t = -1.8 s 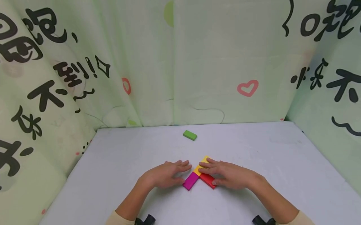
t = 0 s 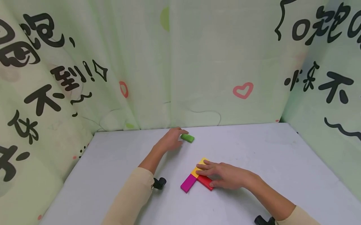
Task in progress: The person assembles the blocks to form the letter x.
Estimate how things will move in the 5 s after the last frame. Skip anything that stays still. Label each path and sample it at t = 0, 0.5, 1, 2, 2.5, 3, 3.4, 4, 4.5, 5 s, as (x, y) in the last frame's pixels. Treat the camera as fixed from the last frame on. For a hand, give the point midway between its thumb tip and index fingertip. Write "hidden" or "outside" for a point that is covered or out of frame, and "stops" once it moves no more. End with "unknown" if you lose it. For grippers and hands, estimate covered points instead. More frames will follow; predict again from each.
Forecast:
green rectangular block: (188, 138) (188, 138) (188, 138) (188, 139) (187, 141) (185, 145) (184, 149) (185, 157) (188, 163) (188, 166)
left hand: (190, 137) (193, 137) (194, 138) (194, 139) (194, 142) (192, 145) (191, 149) (193, 158) (195, 164) (195, 167)

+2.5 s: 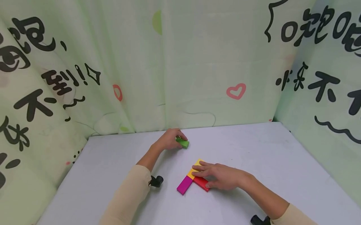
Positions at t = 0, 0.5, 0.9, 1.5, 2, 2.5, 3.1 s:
green rectangular block: (182, 142) (180, 146) (179, 150) (181, 159) (183, 165) (183, 168) (183, 167)
left hand: (189, 143) (188, 147) (187, 150) (188, 159) (191, 165) (191, 168) (191, 169)

